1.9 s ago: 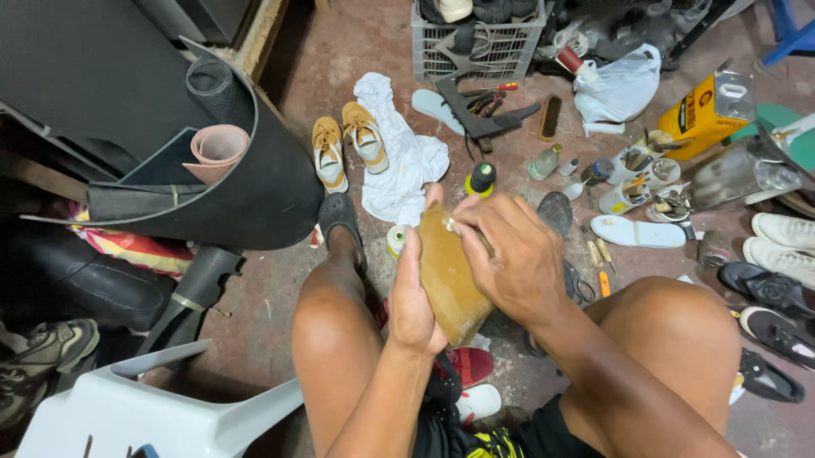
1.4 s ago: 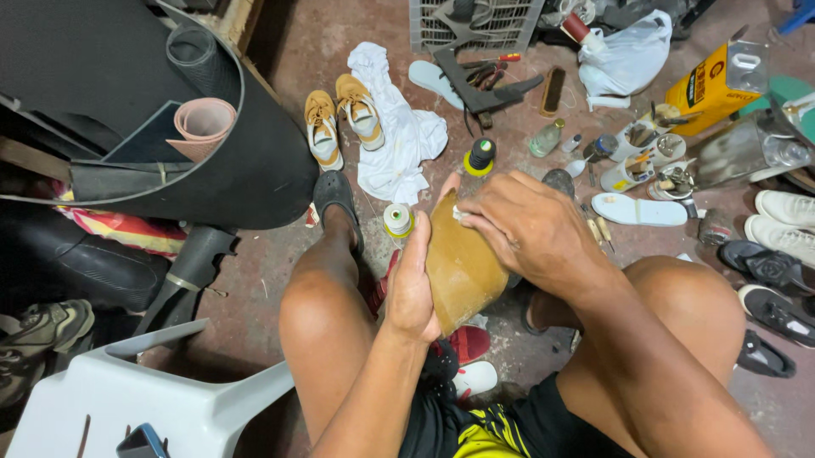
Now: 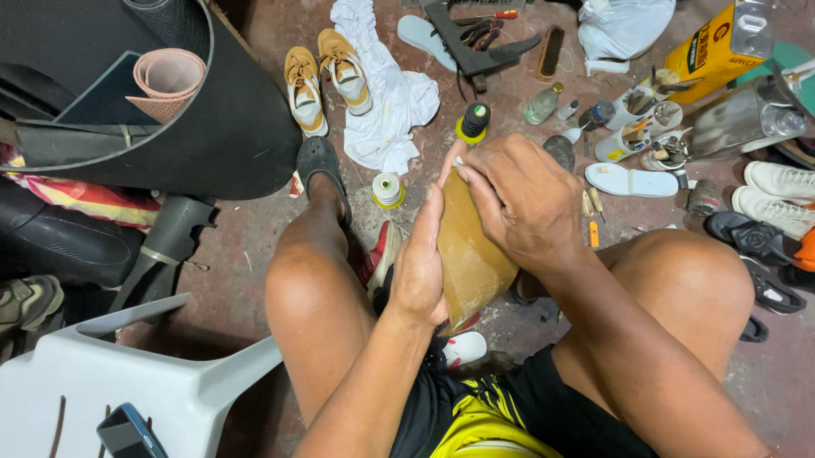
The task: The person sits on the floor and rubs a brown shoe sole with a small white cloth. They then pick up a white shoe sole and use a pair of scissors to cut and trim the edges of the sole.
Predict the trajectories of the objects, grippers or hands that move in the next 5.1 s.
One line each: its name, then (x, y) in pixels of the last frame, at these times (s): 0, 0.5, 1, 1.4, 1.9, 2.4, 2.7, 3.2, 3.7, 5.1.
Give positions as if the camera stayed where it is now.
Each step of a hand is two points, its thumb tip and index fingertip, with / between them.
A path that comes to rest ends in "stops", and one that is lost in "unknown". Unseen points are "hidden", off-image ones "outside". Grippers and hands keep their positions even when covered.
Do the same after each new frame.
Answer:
brown rubber shoe sole: (469, 254) (467, 244) (441, 224) (451, 230) (448, 233) (442, 225) (451, 199) (452, 209) (460, 227) (458, 218)
small white cloth wad: (460, 162) (480, 153) (482, 224) (480, 229) (475, 233) (475, 228) (489, 192) (469, 193) (438, 225) (423, 232)
left hand: (431, 186)/(460, 144) (422, 181)/(452, 139) (391, 178)/(421, 137) (401, 178)/(405, 162) (401, 175)/(404, 170) (374, 171)/(399, 161) (382, 181)/(442, 139) (389, 180)/(460, 135) (414, 187)/(486, 169) (403, 178)/(475, 154)
right hand: (465, 171)/(468, 158) (485, 157)/(486, 147) (487, 224)/(483, 219) (486, 234)/(486, 228) (482, 239)/(483, 231) (483, 231)/(483, 225) (495, 197)/(494, 192) (478, 196)/(483, 182) (454, 208)/(457, 197) (442, 224)/(439, 219)

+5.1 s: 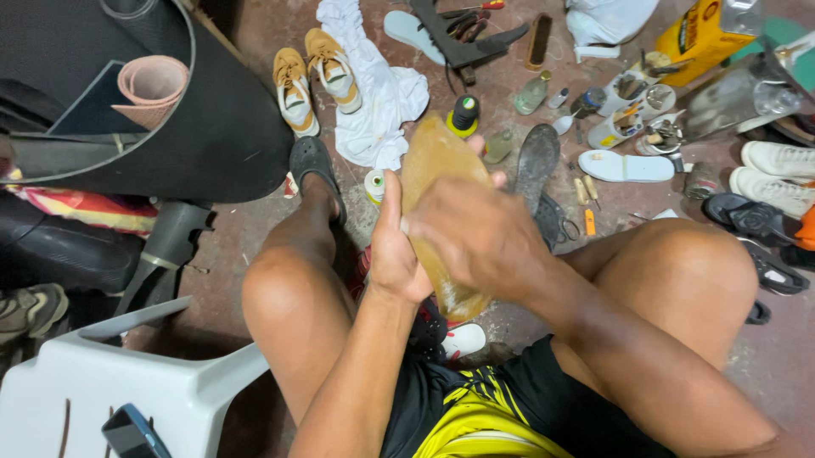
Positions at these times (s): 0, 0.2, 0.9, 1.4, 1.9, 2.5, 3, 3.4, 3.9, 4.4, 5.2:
brown rubber shoe sole: (442, 210) (435, 208) (427, 199) (388, 193) (382, 216) (388, 220) (374, 214) (360, 209) (381, 170) (363, 176) (365, 174)
small white cloth wad: (406, 225) (421, 188) (407, 230) (455, 224) (431, 234) (418, 202) (403, 221) (409, 267) (406, 239) (404, 224) (366, 276)
left hand: (385, 173)/(455, 146) (388, 174)/(451, 148) (374, 169)/(442, 138) (318, 167)/(377, 120) (293, 191)/(369, 119) (314, 183)/(395, 120) (300, 179)/(372, 114) (286, 172)/(345, 107) (318, 172)/(388, 120) (302, 179)/(366, 115) (303, 177)/(358, 116)
right hand: (425, 217)/(421, 211) (434, 192)/(437, 183) (425, 223)/(422, 215) (459, 238)/(458, 228) (437, 239)/(432, 231) (435, 205)/(430, 198) (415, 240)/(410, 230) (424, 267)/(415, 260) (420, 230)/(416, 217) (419, 244)/(412, 231) (391, 271)/(385, 262)

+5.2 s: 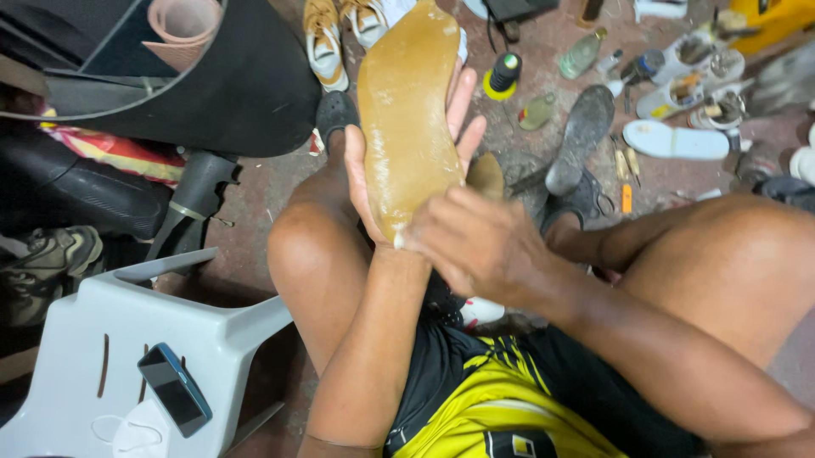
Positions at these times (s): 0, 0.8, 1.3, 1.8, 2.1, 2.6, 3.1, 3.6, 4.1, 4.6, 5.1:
brown rubber shoe sole: (407, 127) (407, 129) (446, 120) (449, 128) (456, 126) (458, 120) (451, 128) (473, 144) (481, 128) (458, 146) (478, 155)
small white cloth wad: (400, 238) (445, 196) (413, 234) (453, 148) (454, 153) (434, 197) (465, 204) (441, 158) (444, 183) (447, 208) (441, 142)
left hand: (342, 124)/(407, 59) (339, 125)/(395, 60) (381, 123)/(450, 78) (399, 127)/(463, 90) (402, 118)/(468, 81) (397, 127)/(463, 86) (388, 121)/(462, 79) (428, 133)/(490, 110) (420, 132)/(482, 108) (392, 132)/(467, 103) (420, 128)/(495, 109)
right hand: (427, 235)/(422, 226) (461, 220)/(453, 211) (437, 223)/(426, 215) (466, 165)/(465, 153) (461, 169)/(461, 155) (463, 207)/(444, 196) (492, 204)/(476, 205) (463, 178)/(452, 167) (447, 199)/(437, 180) (464, 214)/(460, 202) (458, 166)/(451, 154)

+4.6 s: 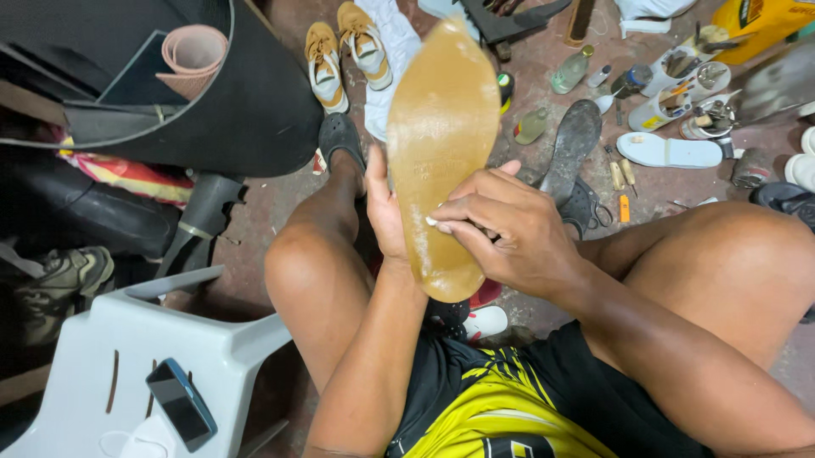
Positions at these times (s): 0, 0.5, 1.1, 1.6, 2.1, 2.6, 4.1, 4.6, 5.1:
brown rubber shoe sole: (442, 159) (461, 167) (435, 157) (421, 157) (416, 157) (461, 152) (496, 82) outside (708, 287)
small white cloth wad: (432, 220) (421, 157) (404, 240) (429, 233) (446, 199) (417, 183) (492, 153) outside (729, 263)
left hand: (377, 149)/(447, 118) (403, 144)/(474, 122) (369, 141)/(436, 106) (359, 137)/(422, 99) (355, 135)/(417, 88) (404, 148)/(463, 129) (395, 97)/(459, 68) (657, 183)/(653, 145) (724, 226)/(707, 188)
right hand: (449, 225)/(443, 214) (439, 180)/(431, 169) (436, 243)/(421, 229) (453, 239)/(442, 227) (456, 205)/(455, 195) (445, 173)/(439, 168) (505, 163)/(508, 149) outside (734, 269)/(730, 269)

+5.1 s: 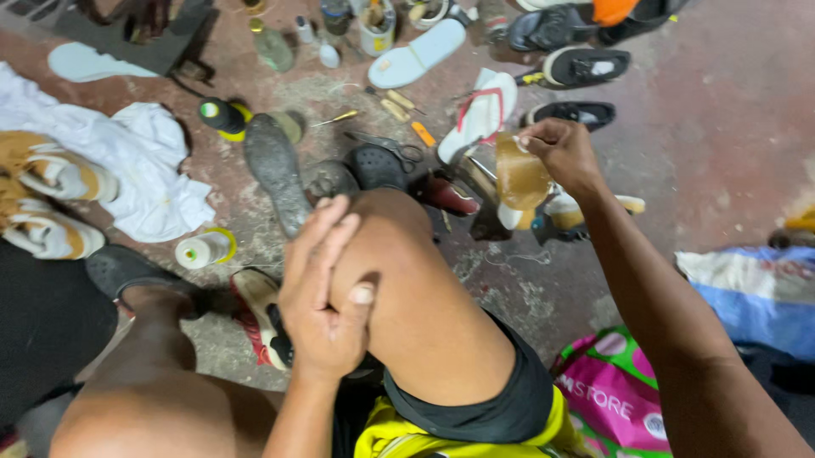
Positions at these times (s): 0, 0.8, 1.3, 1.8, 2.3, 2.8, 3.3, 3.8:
brown rubber shoe sole: (521, 172) (523, 140) (505, 146) stops
small white cloth wad: (518, 139) (491, 174) (445, 184) (192, 442) (216, 344) (339, 117) (395, 98) (350, 126)
left hand: (371, 278)/(352, 219) (379, 295)/(355, 241) (313, 405)/(232, 361) outside/(165, 449) (161, 448)/(87, 429) outside (228, 433)/(222, 422) outside
right hand: (525, 142)/(524, 142) (500, 165)/(498, 164) (469, 197)/(465, 199) (258, 358)/(248, 348) (235, 308)/(236, 299) (342, 134)/(334, 115) (410, 89)/(402, 92) (372, 121)/(366, 122)

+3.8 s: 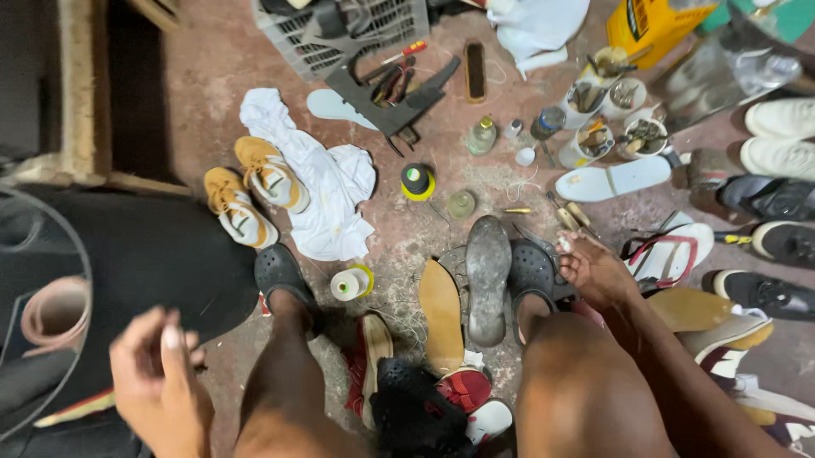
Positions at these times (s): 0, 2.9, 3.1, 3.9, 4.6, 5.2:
small white cloth wad: (564, 243) (580, 171) stops
white sneaker with cream sole: hidden hidden hidden (335, 127) (271, 318) (269, 351)
right hand: (574, 238)/(566, 237) (535, 204)/(530, 204) (543, 201)/(539, 198) (608, 257)/(570, 178) (314, 431)/(326, 266) (331, 429)/(354, 290)

